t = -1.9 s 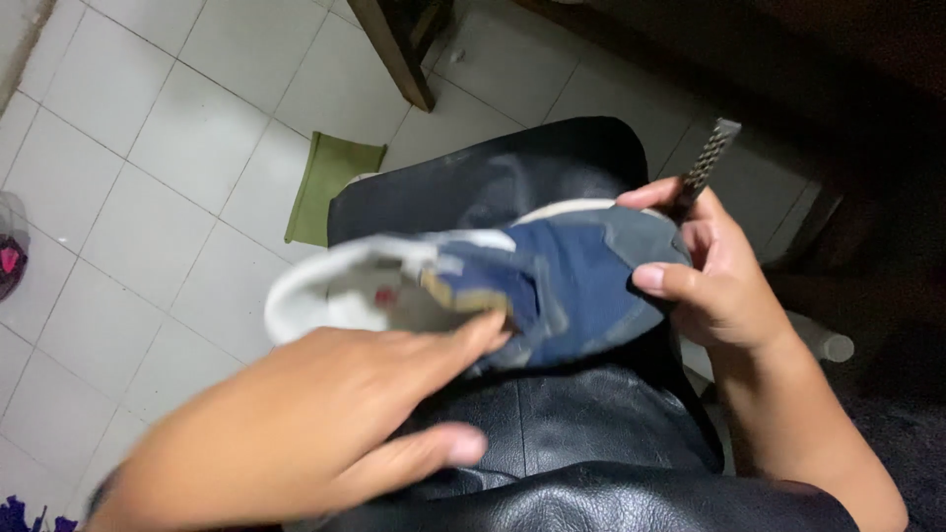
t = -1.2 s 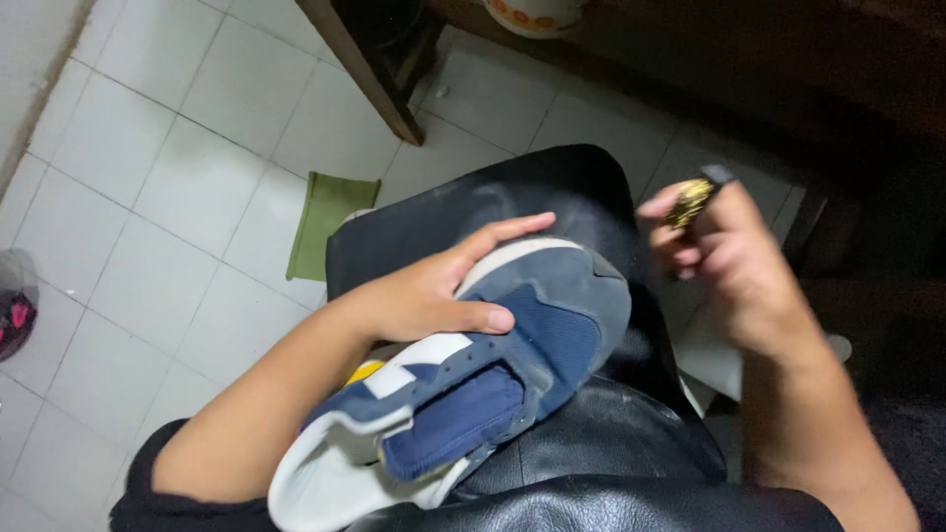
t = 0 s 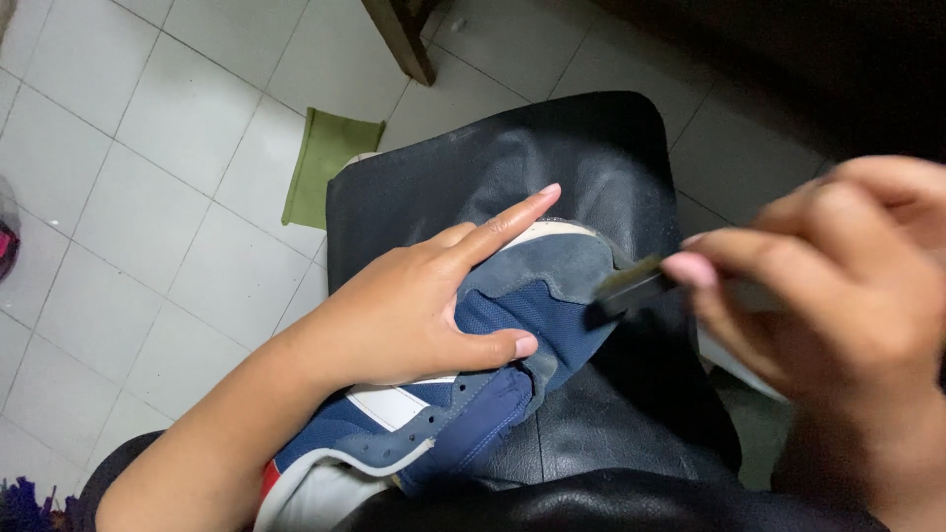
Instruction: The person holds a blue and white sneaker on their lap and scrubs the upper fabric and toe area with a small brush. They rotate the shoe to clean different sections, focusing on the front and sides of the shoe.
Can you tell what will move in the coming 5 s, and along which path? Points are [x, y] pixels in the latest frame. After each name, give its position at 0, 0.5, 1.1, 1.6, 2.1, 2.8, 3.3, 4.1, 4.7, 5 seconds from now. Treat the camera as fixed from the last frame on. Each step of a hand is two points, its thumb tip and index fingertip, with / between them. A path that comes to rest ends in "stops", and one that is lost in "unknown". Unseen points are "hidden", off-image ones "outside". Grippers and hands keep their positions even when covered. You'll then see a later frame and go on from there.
blue and white sneaker: [451, 387] [454, 386] [434, 353] [425, 324] [411, 344] [429, 361] stops
small black brush with brass bristles: [707, 263] [744, 256] [745, 262] [752, 221] [775, 247] [673, 287] [705, 244] [669, 302] [719, 209] [666, 285]
left hand: [530, 348]/[555, 192] [525, 336]/[551, 201] [493, 267]/[541, 178] [461, 217]/[522, 143] [431, 287]/[462, 235] [500, 262]/[535, 226] [495, 269]/[539, 233] stops
right hand: [675, 251]/[696, 245] [716, 230]/[736, 226] [650, 303]/[658, 276] [661, 262]/[655, 232] [669, 315]/[679, 271] [578, 383]/[595, 326] [618, 323]/[642, 270] [583, 393]/[606, 327] [642, 259]/[674, 229] [573, 373]/[608, 320]

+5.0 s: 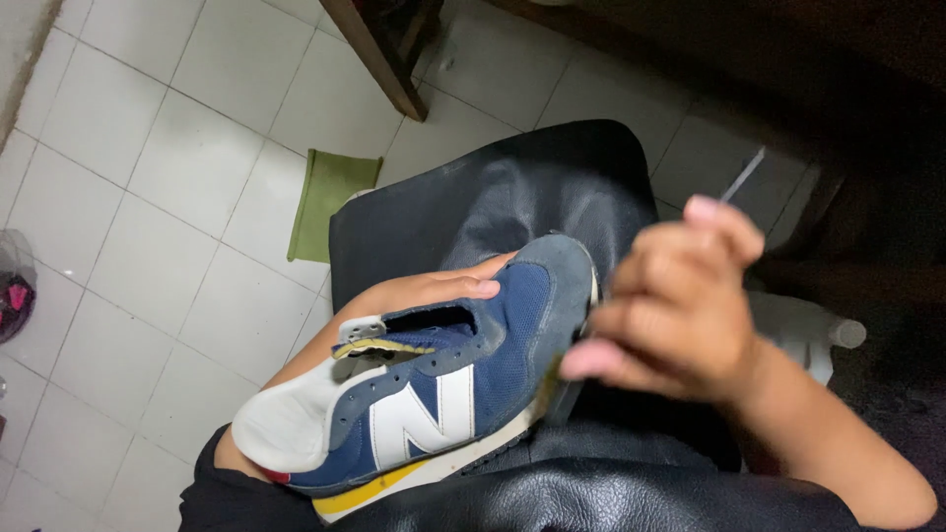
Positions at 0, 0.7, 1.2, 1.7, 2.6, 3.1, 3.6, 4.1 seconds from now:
small black brush with brass bristles: [646, 288] [680, 232] [644, 272] [623, 285] [624, 261] [665, 221] [699, 201] [703, 194]
right hand: [568, 375]/[598, 324] [606, 264]/[640, 250] [562, 346]/[593, 314] [544, 351]/[581, 317] [551, 319]/[587, 289] [578, 278]/[621, 247] [614, 238]/[661, 220] [617, 224]/[670, 216]

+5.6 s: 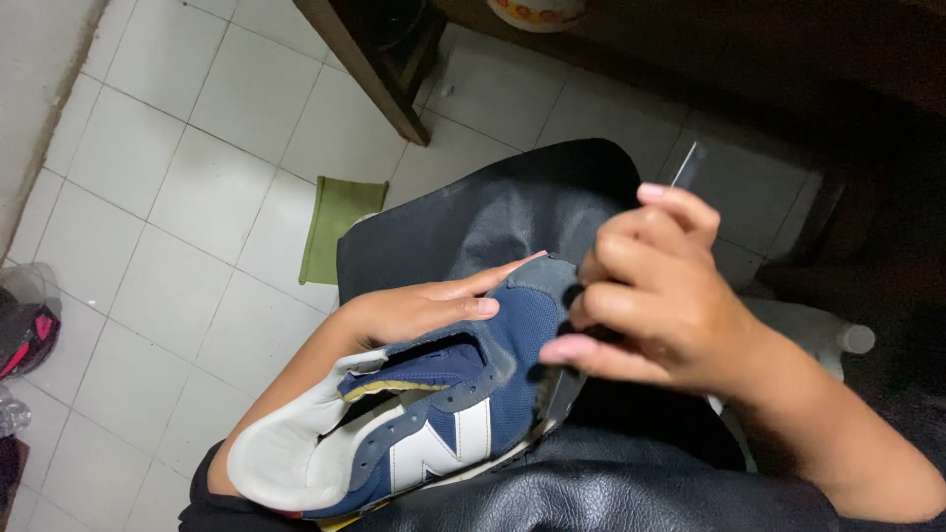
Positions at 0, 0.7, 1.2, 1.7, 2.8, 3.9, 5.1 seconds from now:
small black brush with brass bristles: [621, 293] [684, 210] [667, 246] [649, 290] [691, 233] [675, 243] [579, 245]
left hand: [496, 305]/[535, 257] [502, 307]/[542, 256] [502, 305]/[540, 256] [504, 307]/[543, 257] [504, 309]/[543, 261] [500, 311]/[542, 264] [510, 316]/[549, 272]
right hand: [543, 357]/[586, 321] [594, 249]/[643, 240] [585, 299]/[637, 277] [579, 356]/[620, 320] [631, 250]/[666, 249] [627, 262]/[655, 267] [572, 280]/[542, 238]

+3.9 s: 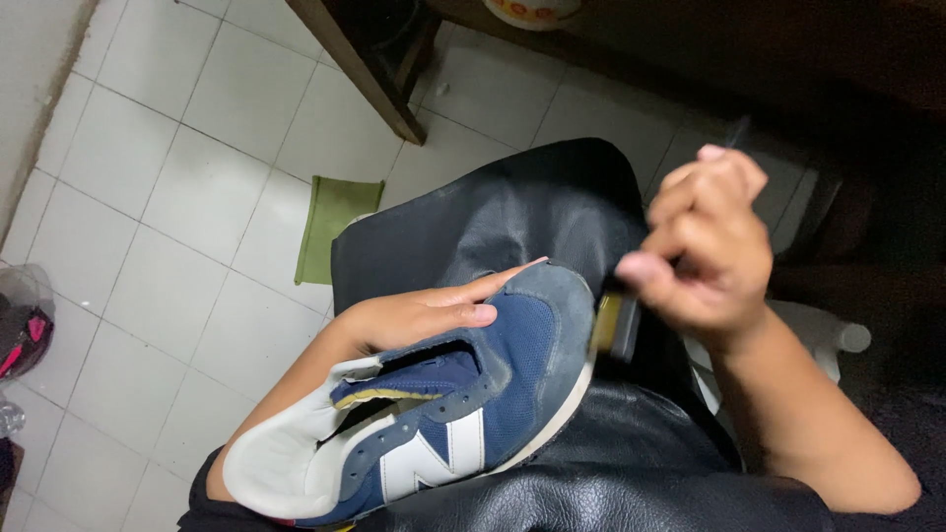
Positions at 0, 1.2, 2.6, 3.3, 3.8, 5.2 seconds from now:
blue and white sneaker: [417, 402] [425, 412] [395, 244] [421, 257] [398, 318] [415, 405]
small black brush with brass bristles: [668, 244] [572, 246] [597, 288] [697, 243] [694, 224] [651, 249]
left hand: [493, 313]/[535, 265] [503, 318]/[542, 273] [370, 288]/[384, 219] [355, 275]/[399, 243] [365, 334]/[400, 284] [490, 268]/[534, 224]
right hand: [620, 263]/[648, 268] [565, 282]/[535, 239] [584, 282]/[548, 244] [705, 287]/[664, 231] [634, 317]/[642, 204] [664, 259]/[647, 264]

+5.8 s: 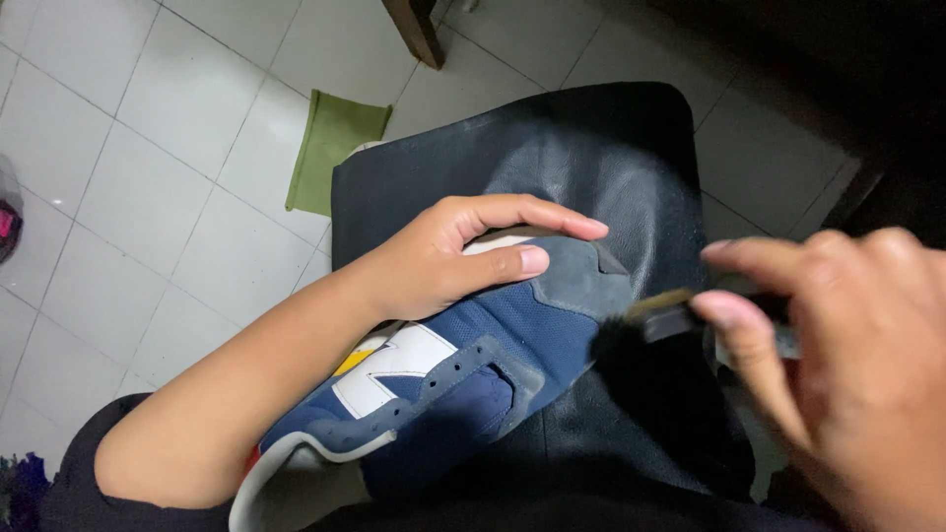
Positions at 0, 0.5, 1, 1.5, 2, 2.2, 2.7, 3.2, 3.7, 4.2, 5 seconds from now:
blue and white sneaker: [436, 381] [443, 371] [441, 368] [447, 367] [452, 367] [453, 369] [447, 371] [444, 370] [440, 372] stops
small black brush with brass bristles: [746, 309] [742, 284] [721, 251] [728, 257] [733, 261] [765, 219] [737, 268] [740, 245] [758, 232] [731, 257] [713, 260]
left hand: [545, 258]/[592, 234] [559, 276]/[581, 228] [537, 234]/[572, 225] [544, 232]/[579, 230] [546, 234]/[582, 234] [545, 235]/[581, 241] [542, 223]/[581, 240] stops
right hand: [702, 303]/[716, 259] [719, 281]/[735, 260] [714, 240]/[722, 236] [691, 261]/[693, 256] [632, 307]/[628, 293] [710, 219]/[730, 211] [646, 297]/[642, 283] [642, 270]/[650, 260] [711, 212]/[738, 190] [706, 245]/[725, 219] [685, 246]/[698, 230]

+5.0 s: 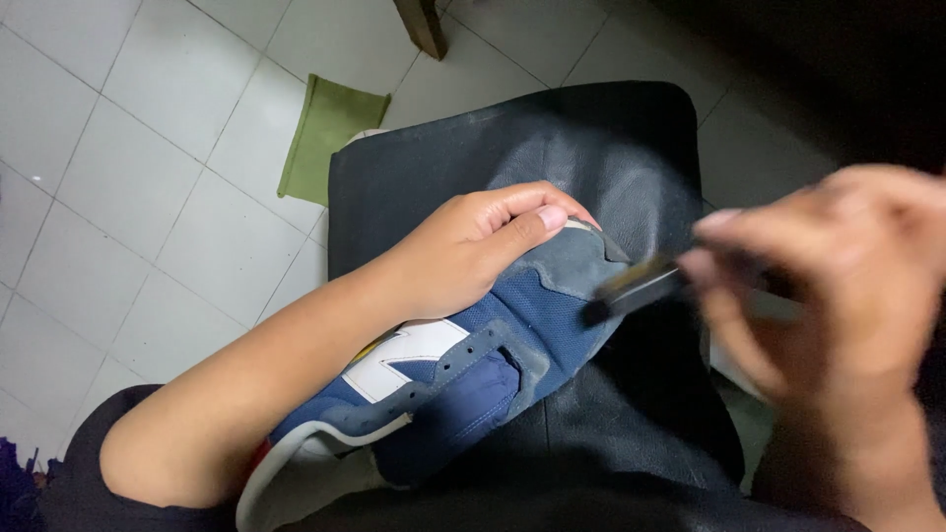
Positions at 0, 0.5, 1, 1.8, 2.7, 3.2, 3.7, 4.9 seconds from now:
small black brush with brass bristles: [724, 259] [731, 248] [790, 219] [803, 210] [815, 215] [712, 262] [721, 226] [736, 284]
left hand: [561, 210]/[594, 237] [560, 207]/[591, 232] [559, 207]/[592, 235] [557, 204]/[587, 228] [561, 269]/[588, 233] [552, 254]/[582, 224] [547, 251]/[576, 223] [527, 323]/[616, 205]
right hand: [696, 244]/[711, 228] [620, 253]/[630, 253] [686, 234]/[693, 216] [693, 214]/[706, 194] [718, 214]/[736, 200] [610, 285]/[621, 270] [628, 252]/[632, 240] [711, 288]/[737, 269]

